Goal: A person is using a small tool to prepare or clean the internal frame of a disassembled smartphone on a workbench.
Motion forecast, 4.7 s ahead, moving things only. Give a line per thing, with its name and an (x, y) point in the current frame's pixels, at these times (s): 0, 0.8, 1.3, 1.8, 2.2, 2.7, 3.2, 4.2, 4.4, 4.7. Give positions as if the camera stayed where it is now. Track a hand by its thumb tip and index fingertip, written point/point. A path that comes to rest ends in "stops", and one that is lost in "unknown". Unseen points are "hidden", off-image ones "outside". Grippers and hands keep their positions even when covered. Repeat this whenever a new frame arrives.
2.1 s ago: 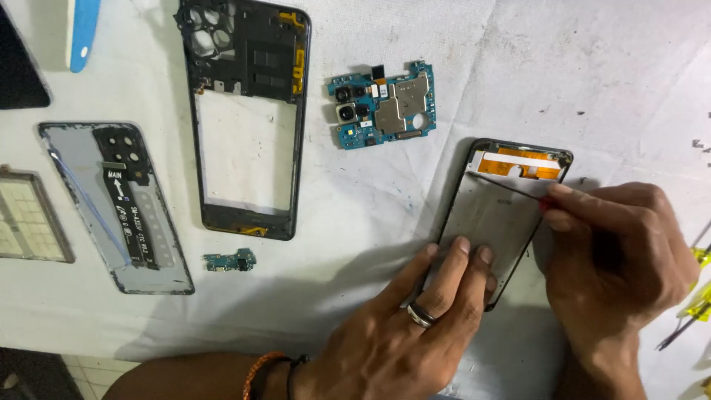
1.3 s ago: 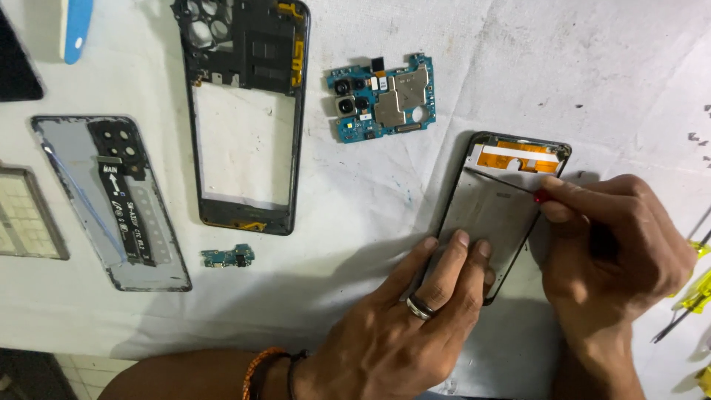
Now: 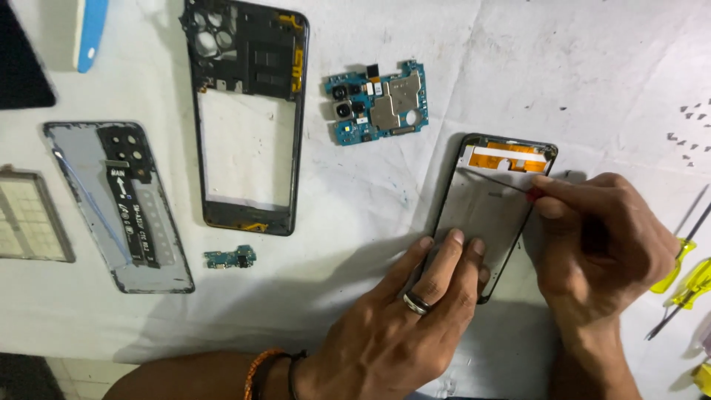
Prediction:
left hand: (464, 296)/(481, 253) (467, 301)/(483, 256) (467, 296)/(481, 253) (469, 302)/(486, 254) (470, 304)/(485, 256) (476, 296)/(485, 257) (466, 300)/(483, 255) (473, 296)/(480, 266) (479, 292)/(483, 257) (472, 294)/(481, 264)
right hand: (546, 190)/(543, 186) (556, 190)/(551, 187) (555, 187)/(548, 188) (554, 187)/(544, 187) (555, 191)/(543, 189) (550, 188)/(540, 187) (548, 184)/(533, 188) (561, 178)/(535, 182) (561, 192)/(565, 188) (557, 200)/(571, 179)

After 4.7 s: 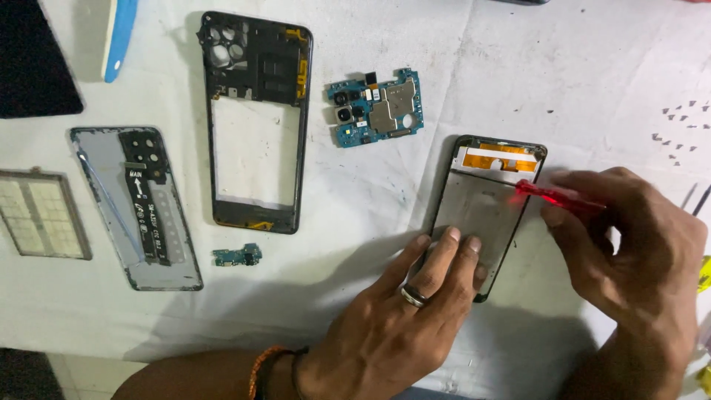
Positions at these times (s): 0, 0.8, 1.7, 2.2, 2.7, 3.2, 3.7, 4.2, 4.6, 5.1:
right hand: (551, 200)/(564, 179) (557, 191)/(586, 169) (568, 197)/(546, 175) (542, 207)/(570, 171) (565, 178)/(565, 170) (562, 183)/(565, 176) (563, 173)/(563, 185) (557, 195)/(552, 191) (561, 207)/(578, 172) (528, 219)/(568, 170)

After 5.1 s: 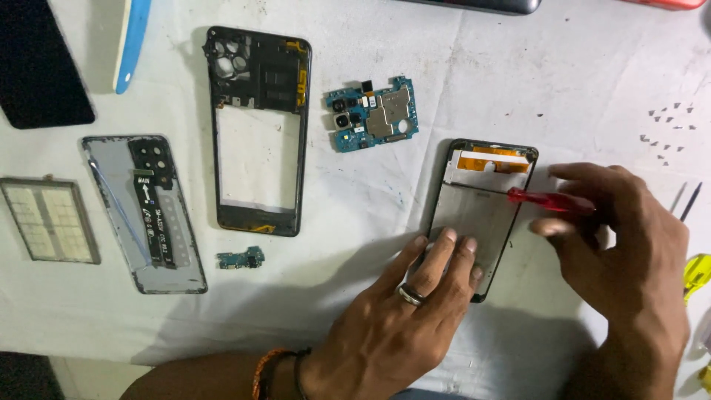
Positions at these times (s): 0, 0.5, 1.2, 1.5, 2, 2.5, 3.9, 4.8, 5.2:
right hand: (524, 219)/(561, 171) (524, 231)/(569, 175) (561, 183)/(543, 190) (536, 195)/(540, 186) (542, 193)/(520, 189) (536, 200)/(525, 198) (535, 209)/(541, 181) (547, 215)/(554, 178) (559, 193)/(540, 187)

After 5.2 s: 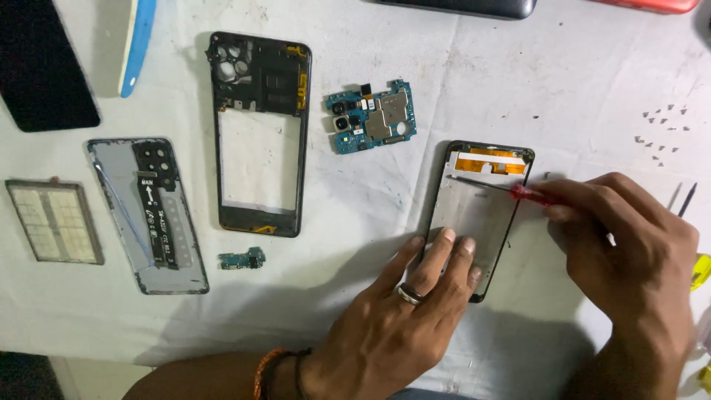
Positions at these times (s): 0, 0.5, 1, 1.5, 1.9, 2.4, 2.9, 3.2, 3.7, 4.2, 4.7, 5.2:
red-handled screwdriver: (523, 193) (524, 195) (523, 192) (523, 196) (518, 196) (516, 199) (521, 196) (514, 196) (516, 193) (513, 203) (514, 194) (509, 167)
phone display frame with orange flex cable: (475, 218) (476, 217) (476, 217) (477, 217) (475, 217) (476, 218) (476, 217) (474, 217) (476, 218) (474, 217) (474, 217) (466, 162)
left hand: (473, 287)/(478, 259) (472, 288)/(478, 256) (470, 289)/(479, 258) (474, 288)/(478, 255) (466, 288)/(480, 264) (471, 289)/(477, 260) (474, 286)/(476, 253) (472, 290)/(478, 258) (467, 289)/(476, 255) (462, 286)/(472, 264) (462, 291)/(478, 265) (430, 319)/(473, 205)
right hand: (555, 194)/(536, 187) (558, 203)/(561, 189) (559, 191)/(543, 189) (544, 208)/(558, 198) (552, 199)/(546, 191) (558, 205)/(560, 198) (564, 208)/(554, 198) (556, 199)/(535, 197) (562, 202)/(549, 194) (542, 224)/(583, 193) (559, 190)/(543, 187) (532, 203)/(548, 177)

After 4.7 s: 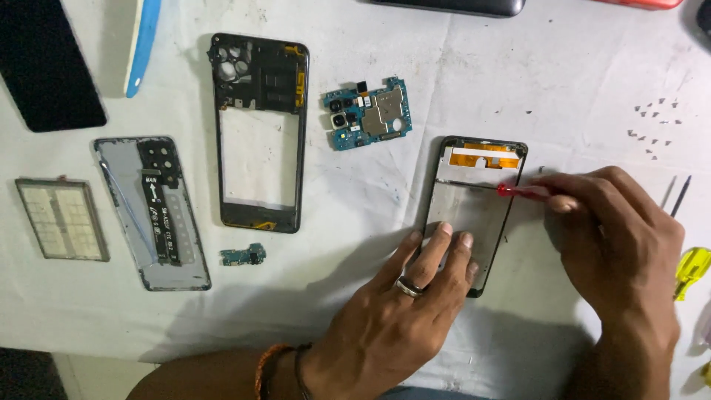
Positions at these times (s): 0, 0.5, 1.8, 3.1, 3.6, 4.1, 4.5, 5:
red-handled screwdriver: (511, 191) (505, 165) (510, 171) (511, 171) (513, 181) (508, 174) (503, 186) (504, 190)
phone display frame with orange flex cable: (471, 213) (462, 159) (476, 199) stops
left hand: (460, 286)/(476, 260) (429, 316)/(468, 200) (420, 289)/(481, 144) (431, 286)/(475, 150) (431, 284)/(474, 151) (429, 281)/(468, 153) stops
right hand: (555, 186)/(539, 184) (529, 200)/(543, 174) (565, 184)/(560, 170) (550, 170)/(532, 167) (552, 181)/(531, 178) (523, 193)/(556, 178) (546, 189)/(528, 187) (542, 192)/(518, 195)

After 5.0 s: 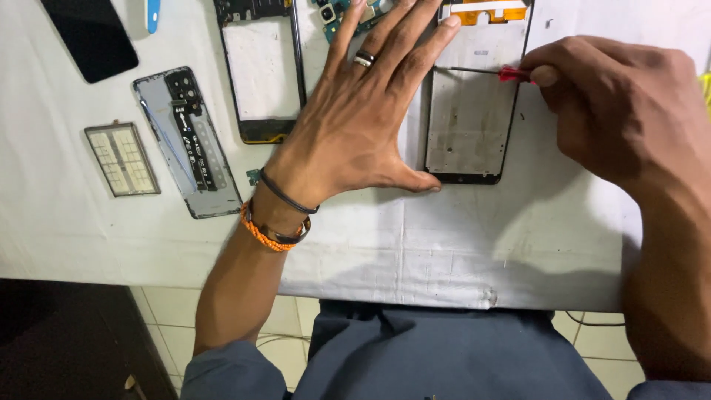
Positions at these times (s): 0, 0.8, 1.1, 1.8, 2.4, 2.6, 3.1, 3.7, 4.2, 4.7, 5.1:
red-handled screwdriver: (511, 74) (514, 78) (513, 76) (514, 77) (509, 79) (511, 83) (508, 75) (512, 81) (514, 88) stops
right hand: (554, 64)/(528, 75) (529, 102)/(565, 52) (549, 54)/(531, 67) (561, 67)/(530, 70) (523, 67)/(515, 71) (558, 67)/(523, 81) (524, 55)/(517, 61) (497, 83)/(536, 65) (566, 74)/(559, 53) (558, 77)/(547, 90) (567, 78)/(558, 83)

